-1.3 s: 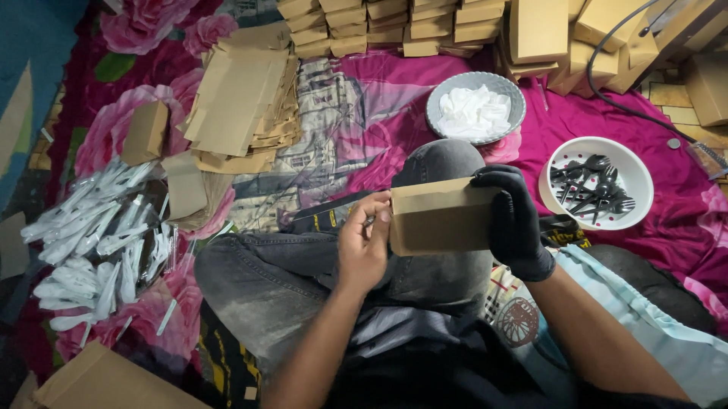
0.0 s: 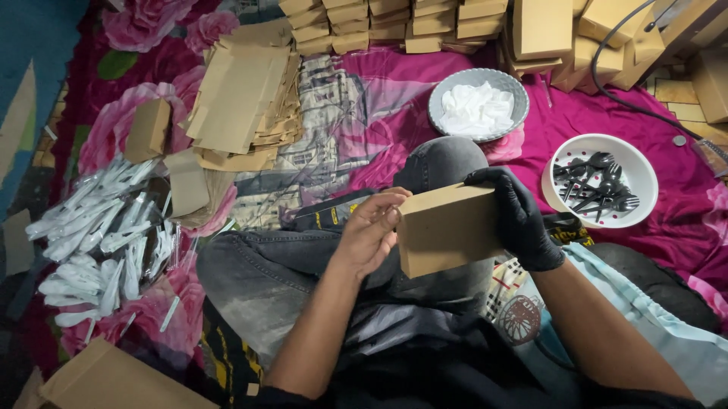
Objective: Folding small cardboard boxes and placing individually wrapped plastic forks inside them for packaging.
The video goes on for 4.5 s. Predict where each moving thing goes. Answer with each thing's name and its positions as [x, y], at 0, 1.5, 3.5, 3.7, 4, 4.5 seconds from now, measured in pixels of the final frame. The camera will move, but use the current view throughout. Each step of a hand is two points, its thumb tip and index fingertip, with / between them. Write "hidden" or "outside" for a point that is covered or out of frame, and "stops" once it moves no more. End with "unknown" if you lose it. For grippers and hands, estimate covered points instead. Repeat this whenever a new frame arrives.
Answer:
folded brown cardboard box: [450, 229] outside hidden hidden hidden hidden
left hand: [398, 210]/[403, 198] [294, 128]/[353, 168] unknown
right hand: [503, 175]/[472, 177] outside [366, 69]/[364, 49] [368, 70]/[365, 50] [369, 70]/[368, 50] [364, 75]/[362, 56]

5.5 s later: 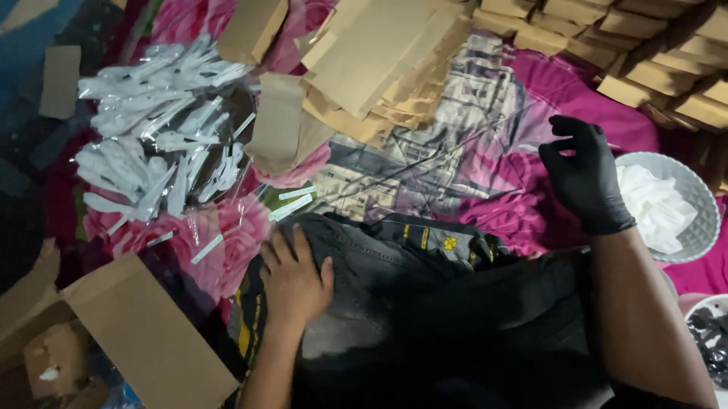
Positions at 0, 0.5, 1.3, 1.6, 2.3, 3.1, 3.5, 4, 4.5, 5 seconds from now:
brown cardboard box blank: [378, 48] [378, 48] [360, 54] [233, 46] [454, 190] [484, 134] [485, 131] [487, 151] [482, 156] [483, 158]
left hand: [329, 257]/[293, 228] [344, 120]/[338, 135] [281, 82]/[278, 92] [145, 11]/[149, 8] [419, 89]/[431, 60] [452, 91]/[464, 91] [455, 81]/[461, 80] [521, 123]/[533, 106] [500, 134]/[499, 132] [487, 149]/[489, 142]
right hand: [547, 146]/[553, 123] [501, 188]/[495, 169] [504, 184]/[502, 163] [511, 194]/[496, 169] [630, 167]/[703, 121] [538, 134]/[545, 121] [534, 134]/[543, 118] [512, 143]/[518, 131] [506, 143]/[509, 134] [498, 152]/[508, 143]

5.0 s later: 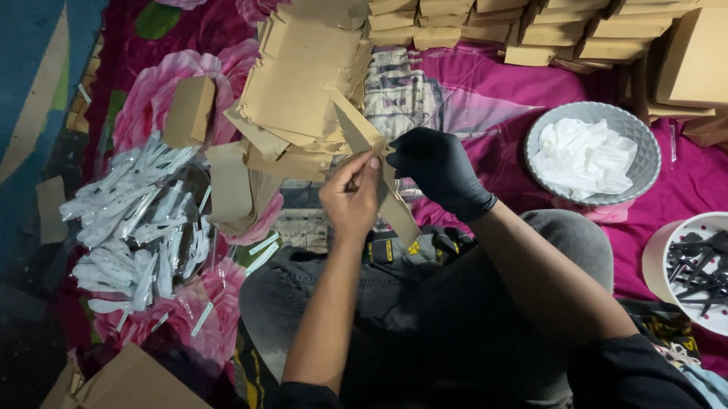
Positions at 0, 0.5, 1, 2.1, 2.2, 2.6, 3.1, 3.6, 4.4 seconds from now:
brown cardboard box blank: [378, 168] [374, 164] [369, 159] [369, 161] [368, 160] [367, 160] [373, 165] [362, 161] [360, 164]
left hand: [374, 161]/[372, 154] [381, 168]/[368, 151] [384, 173]/[377, 162] [375, 167]/[373, 158] [375, 168]/[372, 159] [375, 168]/[375, 159] [373, 166]/[371, 166] [376, 175]/[366, 166] [372, 178]/[368, 171]
right hand: [386, 160]/[393, 149] [388, 161]/[393, 158] [395, 160]/[396, 162] [387, 162]/[391, 159] [385, 162]/[389, 158] [392, 158]/[392, 152] [385, 163]/[388, 156] [386, 163]/[386, 159] [375, 170]/[381, 170]

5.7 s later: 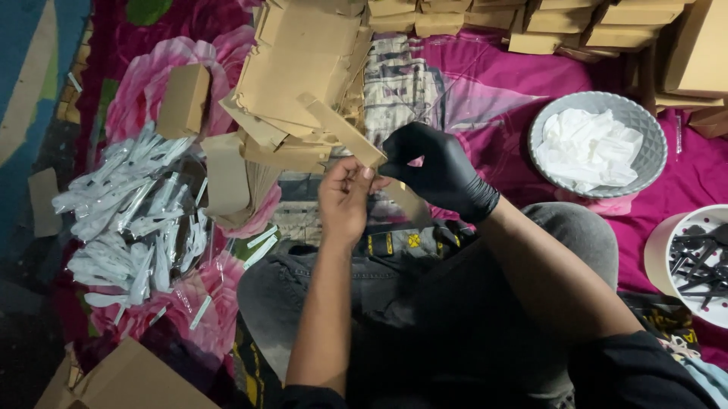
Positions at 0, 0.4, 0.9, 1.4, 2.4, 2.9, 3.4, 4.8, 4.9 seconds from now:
brown cardboard box blank: [373, 161] [382, 171] [383, 171] [382, 169] [378, 166] [377, 181] [379, 174] [392, 142] [391, 143]
left hand: [366, 170]/[371, 166] [372, 170]/[373, 157] [377, 169]/[374, 155] [379, 165]/[375, 157] [390, 206]/[385, 208] [367, 144]/[365, 137] [369, 152]/[370, 141] [371, 154]/[372, 149] [371, 154]/[374, 151]
right hand: [382, 165]/[391, 153] [386, 164]/[390, 143] [386, 162]/[390, 142] [393, 145]/[392, 138] [403, 138]/[404, 110] [385, 154]/[386, 136] [389, 147]/[384, 152] [393, 143]/[386, 135] [393, 143]/[386, 137]

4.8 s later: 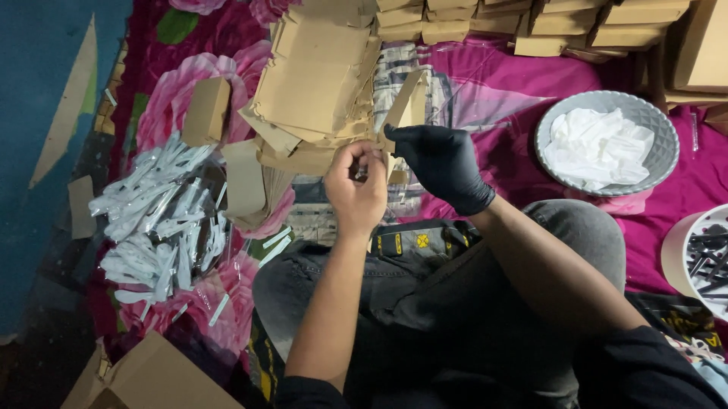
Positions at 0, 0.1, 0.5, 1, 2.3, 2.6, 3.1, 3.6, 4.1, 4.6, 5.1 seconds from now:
brown cardboard box blank: [394, 141] [393, 142] [389, 145] [387, 145] [387, 146] [388, 145] [383, 144] [390, 149] [404, 149] [391, 136] [357, 134]
left hand: [374, 152]/[376, 148] [374, 153]/[377, 150] [372, 158]/[376, 158] [372, 158]/[372, 162] [374, 156]/[370, 149] [372, 150]/[375, 134] [371, 150]/[368, 136] [373, 152]/[375, 127] [425, 200]/[375, 155] [351, 172]/[356, 164] [320, 132]/[325, 131]
right hand: [394, 141]/[388, 134] [395, 142]/[387, 135] [387, 147]/[383, 141] [381, 156]/[383, 127] [381, 162]/[386, 117] [382, 164]/[385, 115] [379, 166]/[380, 122] [401, 133]/[412, 94] [441, 101]/[450, 82] [444, 107]/[453, 86] [393, 147]/[397, 113]

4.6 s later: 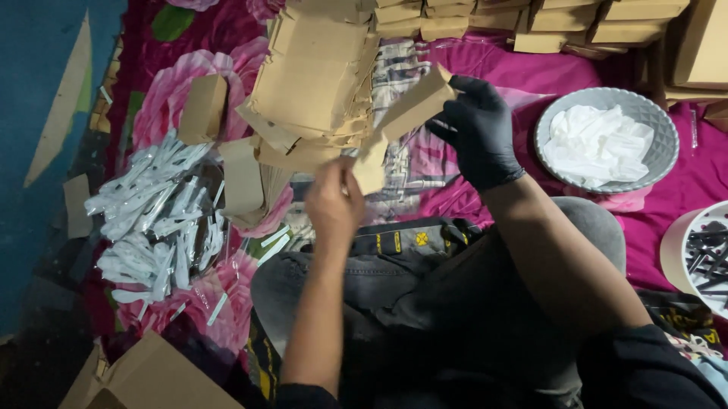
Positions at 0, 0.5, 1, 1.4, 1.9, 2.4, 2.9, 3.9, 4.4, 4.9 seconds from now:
brown cardboard box blank: [389, 134] [354, 133] [370, 141] [378, 159] [383, 169] [386, 172] [388, 171] [358, 133] [376, 133] [383, 130]
left hand: [348, 171]/[354, 163] [317, 131]/[322, 130] [346, 133]/[344, 129] [370, 150]/[369, 143] [374, 157]/[378, 151] [374, 149]/[376, 136] [373, 144]/[372, 138] [283, 120]/[283, 117] [311, 131]/[314, 130] [330, 129]/[331, 128]
right hand: [442, 105]/[451, 84] [391, 146]/[395, 112] [382, 148]/[374, 143] [391, 144]/[380, 143] [385, 151]/[384, 151] [384, 150]/[386, 151] [387, 150]/[387, 144] [411, 128]/[411, 100] [428, 101]/[467, 59] [382, 149]/[386, 101]

